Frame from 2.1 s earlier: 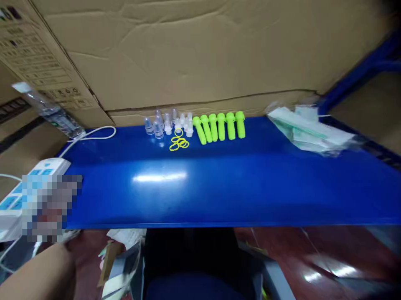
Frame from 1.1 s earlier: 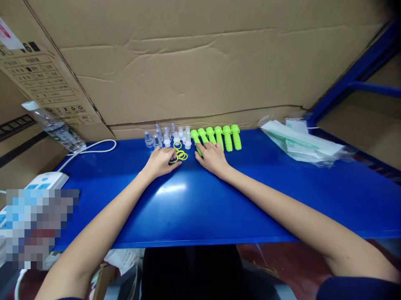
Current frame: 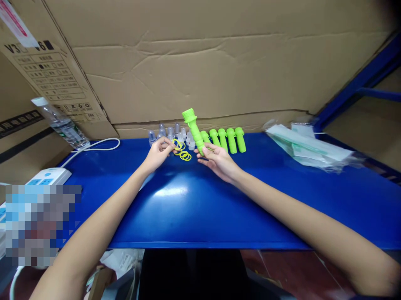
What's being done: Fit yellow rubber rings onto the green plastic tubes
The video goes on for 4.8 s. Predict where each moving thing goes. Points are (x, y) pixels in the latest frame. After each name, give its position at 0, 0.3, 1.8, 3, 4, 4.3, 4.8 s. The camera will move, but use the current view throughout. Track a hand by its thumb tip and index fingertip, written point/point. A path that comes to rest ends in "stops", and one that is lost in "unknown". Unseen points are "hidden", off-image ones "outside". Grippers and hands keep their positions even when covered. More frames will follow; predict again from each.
green plastic tube: (195, 132) (190, 147) (200, 148) (193, 154) (203, 166) (203, 167) (201, 169)
yellow rubber ring: (176, 147) (179, 150) (187, 155) (181, 143) (190, 144) (189, 144) (189, 147)
left hand: (177, 144)/(172, 146) (183, 152)/(175, 153) (192, 161)/(184, 154) (184, 148)/(182, 140) (189, 153)/(191, 142) (187, 152)/(188, 144) (188, 153)/(185, 149)
right hand: (200, 148)/(200, 145) (195, 168)/(194, 155) (189, 160)/(193, 158) (192, 158)/(191, 157) (193, 163)/(192, 138) (193, 160)/(190, 141) (190, 165)/(189, 144)

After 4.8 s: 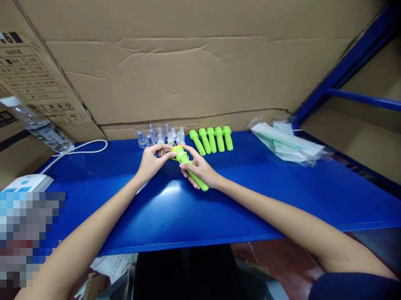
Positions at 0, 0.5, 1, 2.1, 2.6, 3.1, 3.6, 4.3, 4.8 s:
yellow rubber ring: (177, 148) (185, 144) (180, 145) (178, 150) (178, 149) (176, 150) (179, 148) stops
left hand: (176, 154)/(174, 149) (184, 148)/(184, 145) (177, 150)/(180, 145) (178, 152)/(180, 149) (179, 154)/(179, 149) (176, 156)/(175, 151) (177, 152)/(177, 149) (178, 153)/(180, 151) (178, 153)/(179, 152)
right hand: (179, 166)/(178, 145) (184, 161)/(186, 142) (176, 163)/(181, 144) (174, 168)/(177, 151) (175, 169)/(178, 147) (175, 166)/(177, 149) (176, 162)/(182, 149) (177, 162)/(186, 152) (177, 163)/(184, 151)

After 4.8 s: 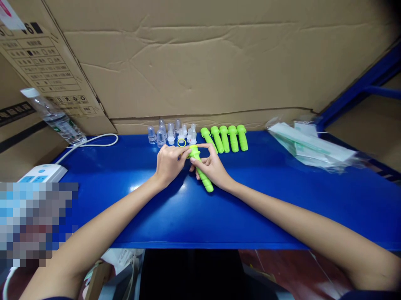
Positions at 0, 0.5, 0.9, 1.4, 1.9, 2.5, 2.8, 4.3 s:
left hand: (190, 150)/(191, 150) (194, 152)/(198, 140) (196, 153)/(197, 139) (197, 155)/(198, 138) (200, 160)/(199, 142) (198, 157)/(196, 145) (194, 153)/(193, 146) (189, 150)/(189, 146)
right hand: (189, 161)/(197, 149) (189, 160)/(194, 140) (192, 158)/(194, 146) (192, 157)/(194, 141) (192, 158)/(199, 148) (193, 157)/(202, 150) (192, 158)/(200, 150) (200, 152)/(201, 148)

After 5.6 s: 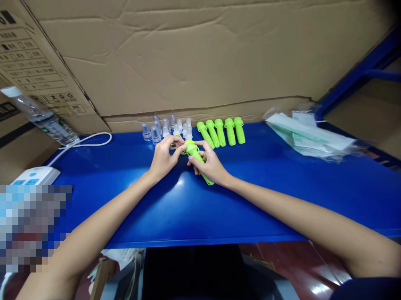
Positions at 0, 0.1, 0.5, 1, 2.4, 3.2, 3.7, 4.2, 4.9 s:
yellow rubber ring: (189, 143) (189, 143) (188, 144) (188, 145) (189, 143) (195, 138) (193, 142) stops
left hand: (184, 146)/(184, 145) (184, 146)/(184, 145) (184, 147)/(183, 145) (184, 146)/(183, 145) (181, 146)/(183, 148) (190, 149)/(192, 140) (189, 147)/(187, 144) (190, 150)/(188, 148) (191, 150)/(188, 144)
right hand: (187, 158)/(191, 146) (187, 159)/(191, 147) (186, 158)/(191, 148) (186, 159)/(190, 148) (186, 156)/(190, 145) (192, 149)/(195, 143) (191, 152)/(192, 145) (192, 150)/(195, 141) (190, 152)/(199, 142)

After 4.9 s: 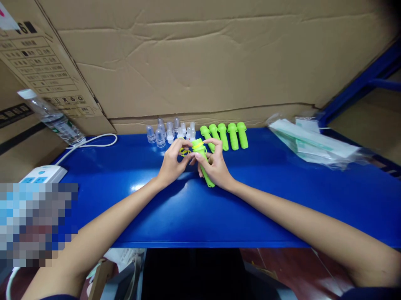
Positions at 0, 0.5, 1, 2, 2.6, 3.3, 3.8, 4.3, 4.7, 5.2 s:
right hand: (195, 155)/(203, 146) (193, 158)/(205, 147) (193, 159)/(203, 149) (194, 154)/(199, 148) (188, 164)/(189, 150) (187, 166)/(191, 151) (188, 163)/(191, 150) (197, 156)/(197, 140) (192, 160)/(198, 136) (191, 162)/(201, 137)

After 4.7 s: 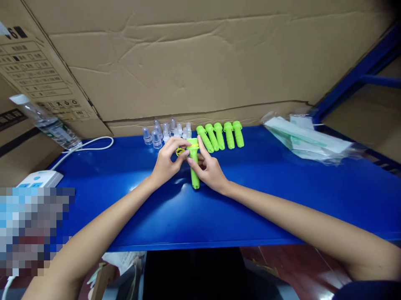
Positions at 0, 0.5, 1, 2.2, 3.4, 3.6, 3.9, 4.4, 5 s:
right hand: (187, 161)/(194, 137) (187, 163)/(196, 138) (185, 166)/(196, 143) (188, 166)/(188, 161) (187, 164)/(192, 139) stops

